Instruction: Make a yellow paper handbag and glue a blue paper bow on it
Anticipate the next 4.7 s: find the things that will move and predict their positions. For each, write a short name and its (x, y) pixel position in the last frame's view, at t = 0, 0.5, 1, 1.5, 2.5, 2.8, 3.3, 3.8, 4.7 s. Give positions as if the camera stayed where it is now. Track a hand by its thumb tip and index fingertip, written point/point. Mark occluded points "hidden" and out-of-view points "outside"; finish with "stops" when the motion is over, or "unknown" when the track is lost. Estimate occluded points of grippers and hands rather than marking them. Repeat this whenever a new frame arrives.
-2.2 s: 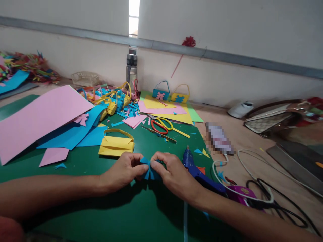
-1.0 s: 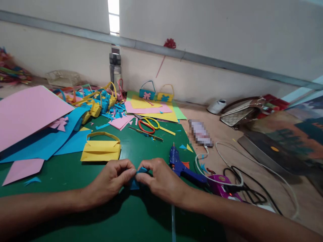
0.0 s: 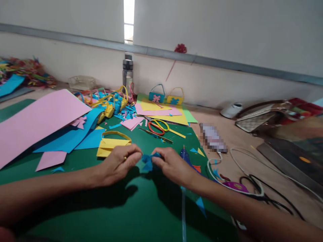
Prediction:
blue paper bow: (148, 162) (152, 153) stops
yellow paper handbag: (112, 146) (112, 146) (119, 158) (125, 163) (141, 180) (138, 178) (133, 172) (129, 166) (132, 178)
blue hot glue gun: (185, 158) (185, 158) (185, 158) (185, 158) (185, 158) (185, 158) (188, 171) stops
left hand: (140, 153)/(141, 161) (109, 130)/(107, 124) (113, 134)/(113, 129) (115, 130)/(118, 136) (138, 179)/(152, 170) (137, 160)/(150, 172) (135, 149)/(149, 166) (131, 148)/(137, 151) (137, 163)/(145, 168)
right hand: (152, 158)/(152, 164) (143, 142)/(141, 135) (130, 143)/(129, 132) (134, 133)/(129, 123) (178, 173)/(172, 162) (204, 171)/(199, 159) (193, 179)/(185, 171) (148, 189)/(142, 182) (197, 193)/(193, 187)

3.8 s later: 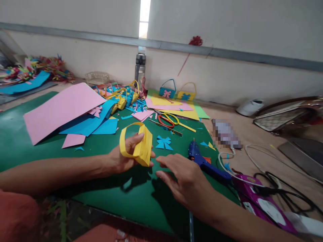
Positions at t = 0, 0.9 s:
yellow paper handbag: (143, 147) (147, 159)
left hand: (145, 133)/(150, 138) (150, 147)/(156, 154)
right hand: (160, 170)/(155, 163) (208, 181)/(203, 176)

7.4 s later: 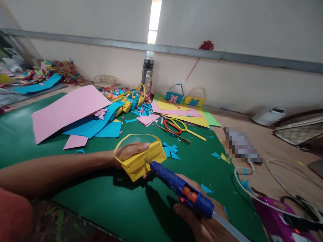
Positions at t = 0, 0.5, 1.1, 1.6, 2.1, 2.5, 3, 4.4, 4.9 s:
blue paper bow: (171, 150) (171, 150) (171, 150) (171, 150) (171, 150) (169, 152) (158, 166) (147, 173) (148, 173)
yellow paper handbag: (144, 161) (145, 160) (142, 162) (140, 160) (139, 157) (139, 156) (140, 158) (138, 168) (138, 170)
blue hot glue gun: hidden hidden (196, 186) (230, 173) (218, 181) stops
left hand: (152, 144)/(157, 162) (152, 143)/(158, 160) (152, 145)/(157, 159) (150, 142)/(155, 157) (147, 139)/(154, 159) (147, 139)/(155, 158) (147, 138)/(154, 158) (151, 151)/(152, 162) (151, 152)/(149, 165)

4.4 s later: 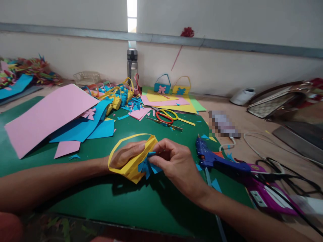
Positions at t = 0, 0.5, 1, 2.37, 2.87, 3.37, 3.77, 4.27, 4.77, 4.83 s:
blue paper bow: (148, 164) (149, 164) (149, 164) (144, 154) (142, 157) (141, 156) (144, 160) (145, 165) stops
yellow paper handbag: (139, 162) (139, 163) hidden (137, 155) (135, 157) (137, 156) (138, 158) (138, 163) stops
right hand: (151, 157)/(153, 156) (152, 156)/(154, 157) (152, 156)/(153, 157) (162, 151)/(156, 151) (144, 185)/(140, 157) (150, 176)/(145, 152) (158, 146)/(157, 152) (150, 155)/(158, 167) stops

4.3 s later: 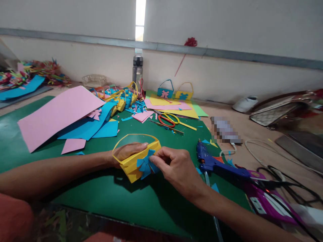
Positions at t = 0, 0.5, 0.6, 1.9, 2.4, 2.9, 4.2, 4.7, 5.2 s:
blue paper bow: (147, 164) (147, 164) (147, 164) (148, 164) (143, 170) (145, 171) hidden hidden (168, 95)
yellow paper handbag: (140, 162) (140, 162) (140, 162) (142, 161) (136, 166) (138, 167) hidden hidden (167, 94)
left hand: (150, 143)/(147, 159) (149, 143)/(146, 159) (149, 143)/(147, 159) (147, 143)/(157, 153) unknown
right hand: (152, 155)/(159, 167) (153, 156)/(158, 167) (153, 156)/(159, 168) (165, 142)/(164, 138) (161, 165)/(161, 166) (155, 154)/(156, 154) unknown

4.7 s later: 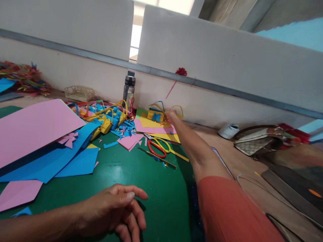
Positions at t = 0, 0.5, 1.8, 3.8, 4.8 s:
left hand: (135, 191)/(146, 198) (139, 220)/(142, 212) (119, 197)/(117, 201) (118, 180)/(114, 181) (157, 142)/(155, 143)

